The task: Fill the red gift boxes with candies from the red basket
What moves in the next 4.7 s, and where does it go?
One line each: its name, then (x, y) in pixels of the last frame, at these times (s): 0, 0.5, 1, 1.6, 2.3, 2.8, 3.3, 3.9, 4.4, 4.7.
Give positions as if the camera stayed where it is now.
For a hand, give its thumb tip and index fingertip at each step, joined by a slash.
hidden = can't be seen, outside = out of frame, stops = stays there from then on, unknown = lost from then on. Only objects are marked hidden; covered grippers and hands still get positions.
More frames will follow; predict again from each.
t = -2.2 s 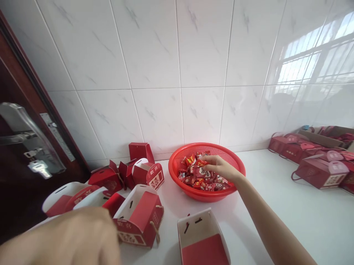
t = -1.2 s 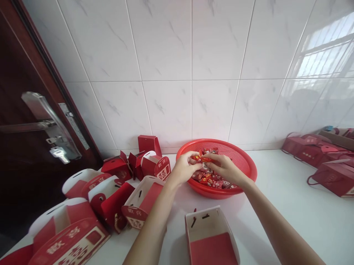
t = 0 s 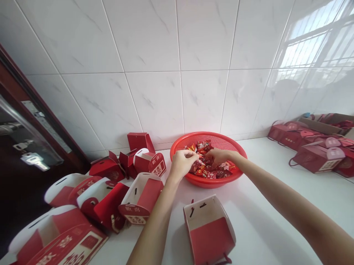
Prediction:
handful of red wrapped candies: (194, 153) (198, 153) (206, 154) (204, 152) (194, 146) (192, 146) (194, 150) (198, 154) (202, 151) (200, 150)
left hand: (198, 155)/(199, 158) (200, 152)/(199, 153) (205, 151)/(203, 150) (202, 146)/(196, 147) (193, 143)/(188, 145) (193, 144)/(189, 147) (193, 146)/(188, 151) (192, 150)/(194, 146) (198, 147)/(196, 146) (195, 145)/(195, 146)
right hand: (210, 169)/(207, 163) (207, 147)/(207, 149) (204, 146)/(207, 155) (203, 148)/(206, 152) (203, 149)/(199, 149) (194, 162)/(194, 160) (205, 141)/(200, 135) (202, 152)/(197, 137) (203, 152)/(197, 141) (201, 150)/(200, 141)

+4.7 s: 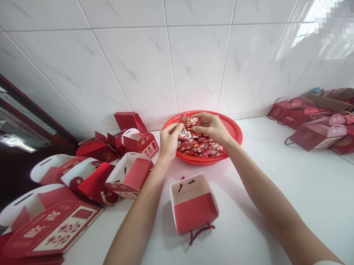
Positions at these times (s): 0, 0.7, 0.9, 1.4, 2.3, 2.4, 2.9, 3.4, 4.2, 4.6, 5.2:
handful of red wrapped candies: (186, 128) (188, 134) (187, 135) (183, 130) (184, 124) (183, 125) (177, 124) stops
left hand: (185, 123)/(185, 125) (189, 124)/(188, 126) (187, 123)/(187, 126) (181, 120)/(181, 125) (191, 126)/(189, 124) (192, 125)/(190, 122) (185, 123)/(183, 124) (185, 124)/(181, 124) (191, 126)/(184, 120) (189, 123)/(184, 120) (187, 124)/(183, 119)
right hand: (191, 128)/(190, 119) (190, 127)/(190, 126) (193, 123)/(194, 124) (194, 136)/(195, 131) (191, 126)/(193, 124) (190, 125)/(192, 125) (186, 134)/(187, 135) (179, 141)/(185, 141) (192, 118)/(190, 115) (190, 121)/(193, 120) (189, 122)/(195, 123)

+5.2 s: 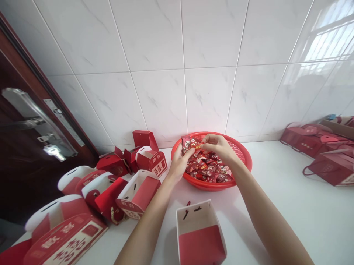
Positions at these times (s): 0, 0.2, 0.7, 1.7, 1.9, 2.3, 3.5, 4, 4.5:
right hand: (199, 146)/(204, 146) (198, 148)/(202, 148) (198, 140)/(200, 143) (195, 161)/(195, 157) (196, 155)/(196, 156) (201, 146)/(200, 147) (209, 161)/(211, 157) (200, 158)/(200, 157) (200, 140)/(202, 145)

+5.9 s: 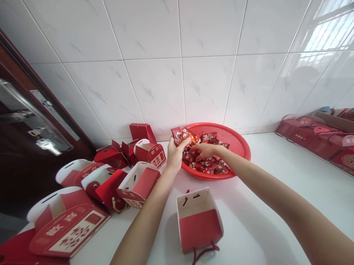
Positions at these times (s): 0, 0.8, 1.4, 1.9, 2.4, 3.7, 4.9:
red gift box with cord handles: (199, 220) (199, 220) (199, 220) (199, 220) (199, 220) (207, 227) (192, 209)
handful of red wrapped candies: (183, 136) (183, 137) (184, 137) (183, 136) (188, 138) outside outside
left hand: (191, 138)/(183, 135) (191, 138)/(185, 135) (192, 138)/(184, 136) (192, 138)/(185, 134) (202, 145)/(192, 134) outside outside
right hand: (197, 162)/(189, 156) (194, 150)/(199, 150) (191, 150)/(201, 152) (198, 142)/(197, 141) (201, 146)/(200, 140) (210, 196)/(214, 203) (211, 182)/(214, 190)

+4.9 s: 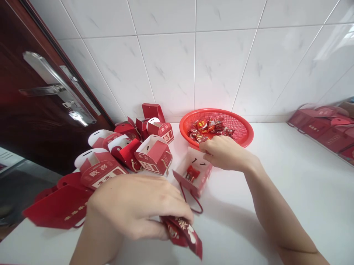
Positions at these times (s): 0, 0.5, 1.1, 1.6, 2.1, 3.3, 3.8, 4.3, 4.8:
red gift box with cord handles: (193, 174) (195, 182) (196, 188) (192, 192) (192, 194) (187, 174) (187, 173) (186, 176) (189, 177)
handful of red wrapped candies: (181, 232) (190, 165) (191, 181) (189, 192) (189, 193) hidden hidden hidden hidden
left hand: (174, 233)/(192, 234) (190, 170)/(200, 159) (193, 181)/(195, 187) (179, 190)/(170, 194) (177, 193)/(183, 193) (188, 167)/(185, 160) (178, 163)/(179, 153) (186, 170)/(178, 168) (183, 162)/(189, 153)
right hand: (211, 155)/(213, 160) (208, 156)/(211, 162) (211, 162)/(212, 166) (210, 165)/(213, 172) (213, 167)/(214, 176) (203, 169)/(207, 174) (208, 168)/(208, 169) (197, 172)/(203, 161) (198, 174)/(203, 176)

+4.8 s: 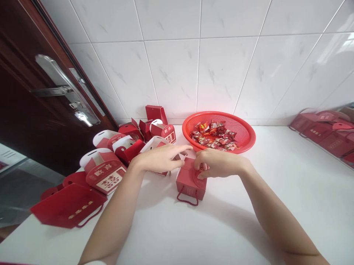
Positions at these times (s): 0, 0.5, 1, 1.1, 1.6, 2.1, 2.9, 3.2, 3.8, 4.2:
red gift box with cord handles: (192, 179) (193, 179) (201, 183) (202, 184) (195, 184) stops
left hand: (186, 163)/(193, 155) (191, 168)/(196, 162) (199, 169)/(203, 167) (201, 172)/(204, 169) (194, 173)/(195, 167) (192, 172)/(196, 171) stops
right hand: (202, 175)/(206, 178) (206, 171)/(206, 179) (208, 179)/(202, 163) (209, 179)/(205, 163) (205, 190)/(204, 174) (206, 195)/(200, 180) (208, 194)/(200, 183) stops

